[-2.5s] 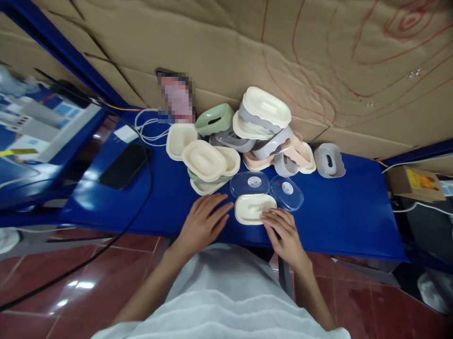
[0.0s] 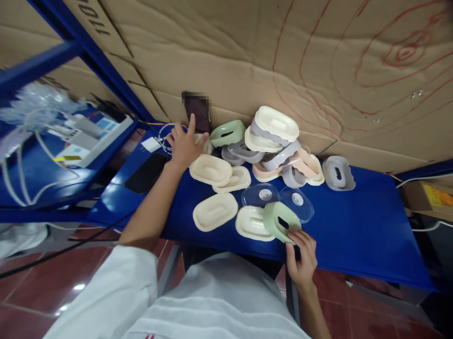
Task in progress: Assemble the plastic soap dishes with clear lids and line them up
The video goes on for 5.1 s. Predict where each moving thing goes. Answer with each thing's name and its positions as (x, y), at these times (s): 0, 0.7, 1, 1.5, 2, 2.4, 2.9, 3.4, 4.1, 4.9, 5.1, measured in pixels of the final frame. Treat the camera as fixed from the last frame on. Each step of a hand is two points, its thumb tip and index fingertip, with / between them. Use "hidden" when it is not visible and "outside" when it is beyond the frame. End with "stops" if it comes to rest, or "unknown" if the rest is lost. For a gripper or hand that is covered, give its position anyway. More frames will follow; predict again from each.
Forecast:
cream soap dish base: (254, 222) (255, 222) (247, 232) (255, 232) hidden hidden hidden hidden hidden hidden hidden
green slotted soap dish shell: (282, 221) (286, 222) (271, 234) (255, 231) (259, 230) (259, 230) (259, 232) (297, 228) (330, 215) stops
clear lid with sticker: (297, 202) (297, 202) (297, 202) (297, 202) (269, 223) (260, 227) (261, 230) (301, 228) (336, 213) stops
cream soap dish base: (214, 211) (214, 211) (214, 211) (214, 211) (214, 211) (214, 211) (214, 211) (216, 208) (240, 222) stops
cream soap dish base: (210, 169) (210, 169) (210, 169) (210, 169) (210, 169) (210, 169) (210, 169) (210, 169) (210, 169) (197, 196) (208, 192)
left hand: (207, 135)/(193, 116) (248, 247)/(254, 238) (240, 246)/(246, 238) (242, 246)/(250, 236) (248, 245)/(249, 216) (249, 247)/(252, 216) (248, 247)/(252, 220) (226, 232)/(229, 221) (217, 213)/(225, 199) (208, 225)/(208, 210) (230, 240)/(233, 228)
right hand: (289, 244)/(287, 238) (297, 245)/(294, 237) (280, 256)/(275, 249) (267, 247)/(263, 233) (275, 246)/(274, 226) (264, 251)/(258, 237) (263, 252)/(257, 241) (299, 247)/(302, 233) (246, 241)/(241, 227) (285, 185)/(296, 170) (289, 181)/(293, 172)

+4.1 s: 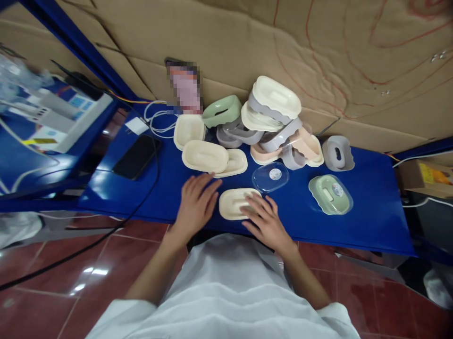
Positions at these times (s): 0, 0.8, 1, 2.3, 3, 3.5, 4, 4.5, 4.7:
cream soap dish base: (239, 203) (240, 205) (241, 206) (251, 206) (251, 199) hidden hidden hidden hidden
grey slotted soap dish shell: (293, 157) (291, 156) (294, 155) (251, 205) (252, 198) (253, 199) stops
clear lid with sticker: (270, 177) (270, 177) (270, 177) (270, 177) (275, 187) (256, 198) (259, 200) stops
cream soap dish base: (205, 156) (193, 179) (205, 175) stops
left hand: (216, 195)/(223, 181) (207, 208)/(205, 193) (230, 221)/(232, 210) (236, 217)/(247, 210) (248, 214)/(244, 184) (250, 217)/(248, 181) (251, 218)/(251, 185) stops
right hand: (246, 221)/(240, 209) (284, 166)/(297, 150) (289, 161)/(293, 152) (262, 229)/(255, 216) (274, 205)/(274, 186) (255, 217)/(248, 202) (257, 220)/(249, 205) stops

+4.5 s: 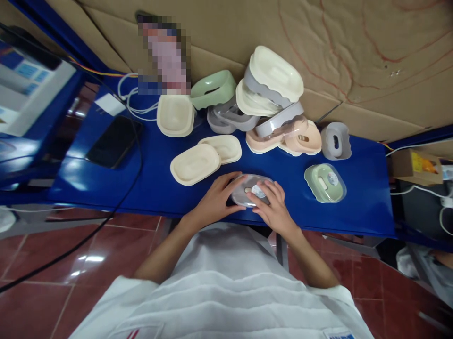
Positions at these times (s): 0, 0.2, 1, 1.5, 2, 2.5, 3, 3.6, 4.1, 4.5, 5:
grey slotted soap dish shell: (251, 191) (250, 192) (314, 187) (334, 186) stops
clear lid with sticker: (255, 190) (255, 190) (316, 188) (323, 188) (331, 187) (339, 186) stops
cream soap dish base: (195, 164) (195, 164) (196, 163) (242, 187) (247, 187) (244, 184) (245, 184) (249, 186) (247, 188) hidden hidden
grey slotted soap dish shell: (335, 141) (335, 141) (335, 141) (335, 141) (322, 166) (283, 186) (245, 182) (249, 186) (248, 188) (244, 188) (325, 163)
clear lid with sticker: hidden hidden hidden hidden (330, 139) (330, 139) (330, 139) (334, 143) (268, 181) (246, 185) (333, 161)
left hand: (246, 208)/(247, 176) (245, 206)/(248, 177) (195, 185)/(196, 173) (227, 203)/(235, 200) (236, 200)/(237, 198) (235, 197)/(239, 182) (235, 198)/(242, 185) (238, 199)/(244, 186) (239, 204)/(239, 172) (239, 204)/(239, 174) (237, 199)/(237, 171)
right hand: (253, 207)/(245, 196) (253, 207)/(246, 195) (305, 197)/(320, 184) (333, 166)/(341, 153) (345, 179)/(336, 180) (279, 201)/(282, 187) (247, 202)/(241, 193) (318, 146)/(336, 136) (264, 207)/(266, 187) (249, 208)/(239, 192) (315, 184)/(344, 161)

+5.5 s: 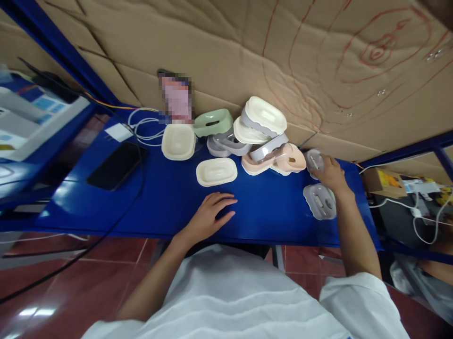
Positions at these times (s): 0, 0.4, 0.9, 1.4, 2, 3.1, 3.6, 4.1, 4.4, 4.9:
cream soap dish base: (217, 171) (217, 171) (233, 195) (234, 194) (235, 191) (241, 200) hidden hidden hidden hidden
pink slotted soap dish shell: (290, 158) (289, 168) (267, 196) (234, 193) (235, 190) (241, 199) (240, 200) (242, 204) (241, 206) (253, 206)
clear lid with sticker: hidden hidden hidden hidden hidden (260, 196) (241, 198) (242, 203) (242, 205) (254, 205)
left hand: (233, 212)/(238, 203) (227, 207)/(232, 197) (229, 213)/(232, 210) (226, 213)/(233, 196) (227, 208)/(235, 196) (230, 215)/(233, 192) (234, 219)/(236, 194) (230, 220)/(239, 194) (232, 222)/(240, 197) (236, 225)/(240, 194)
right hand: (310, 170)/(319, 155) (293, 184)/(290, 176) (267, 211)/(264, 201) (238, 210)/(230, 206) (239, 209)/(233, 200) (276, 203)/(280, 188) (248, 214)/(250, 195) (246, 224)/(246, 207) (251, 224)/(249, 209) (258, 223)/(264, 203)

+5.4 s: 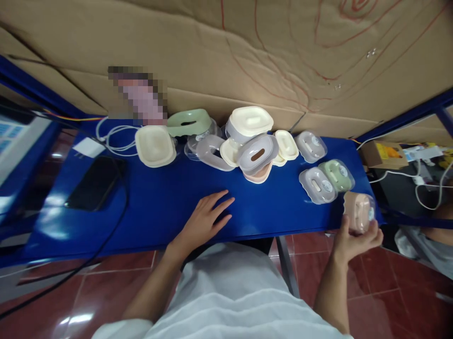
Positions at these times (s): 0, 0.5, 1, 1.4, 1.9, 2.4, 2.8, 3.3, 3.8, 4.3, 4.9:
pink slotted soap dish shell: (358, 212) (347, 191) stops
clear lid with sticker: (363, 212) (351, 189) stops
grey slotted soap dish shell: (258, 153) (258, 153) (241, 164) (204, 195) (203, 200) (205, 200) (203, 202) (201, 204) (216, 215) (214, 209) (211, 208)
cream soap dish base: (251, 121) (251, 121) (251, 121) (251, 121) (251, 121) (248, 123) (254, 122) (221, 217) (219, 214) (218, 206) hidden
clear lid with sticker: hidden hidden hidden hidden hidden (241, 179) (241, 179) (241, 179) (241, 179) (241, 175) (211, 205)
left hand: (229, 215)/(234, 199) (228, 213)/(234, 202) (216, 210)/(211, 185) (209, 211)/(206, 193) (209, 216)/(213, 200) (209, 215)/(212, 200) (207, 217)/(211, 201) (196, 225)/(199, 210) (213, 233)/(222, 222) (215, 223)/(217, 211) (216, 223)/(212, 201)
right hand: (340, 215)/(373, 219) (352, 197)/(376, 191) (236, 188)/(231, 185) (251, 180)/(239, 169) (250, 153)/(246, 141) (252, 143)/(247, 133) (256, 137)/(254, 132) (232, 233)/(225, 230) (233, 225)/(224, 217) (250, 194)/(249, 181) (226, 224)/(219, 206)

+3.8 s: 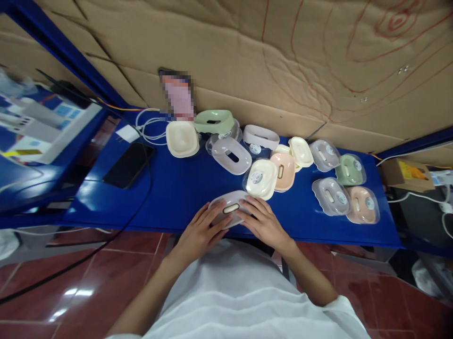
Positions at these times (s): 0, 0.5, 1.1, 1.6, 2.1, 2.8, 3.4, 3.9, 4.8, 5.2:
grey slotted soap dish shell: (231, 208) (231, 202) (230, 201) (230, 204) (231, 207) (348, 167) (337, 150) stops
clear lid with sticker: (258, 177) (262, 173) (228, 198) (229, 203) (232, 205) (354, 166) (340, 149) stops
cream soap dish base: (262, 179) (262, 179) (262, 179) (262, 179) (262, 179) (262, 179) (262, 179) (248, 203) (195, 189) (195, 189)
pink slotted soap dish shell: (283, 171) (283, 171) (283, 171) (283, 171) (283, 171) (283, 171) (283, 171) (289, 171) (264, 200) (269, 202)
grey slotted soap dish shell: (231, 156) (231, 156) (231, 156) (231, 156) (231, 156) (231, 156) (231, 156) (231, 156) (234, 158) (230, 170)
left hand: (223, 227)/(234, 217) (226, 217)/(230, 205) (227, 217)/(227, 196) (228, 218)/(231, 199) (228, 221)/(230, 201) (228, 218)/(233, 201) (229, 215)/(236, 205) (238, 215)/(245, 206) (228, 177)/(237, 177) (243, 191)/(254, 187)
right hand: (243, 222)/(235, 213) (264, 194)/(266, 180) (237, 219)/(233, 201) (243, 220)/(238, 207) (243, 223)/(237, 208) (332, 183)/(366, 169) (323, 164)/(338, 149) (263, 202)/(258, 190) (268, 223)/(260, 214) (288, 198)/(284, 185)

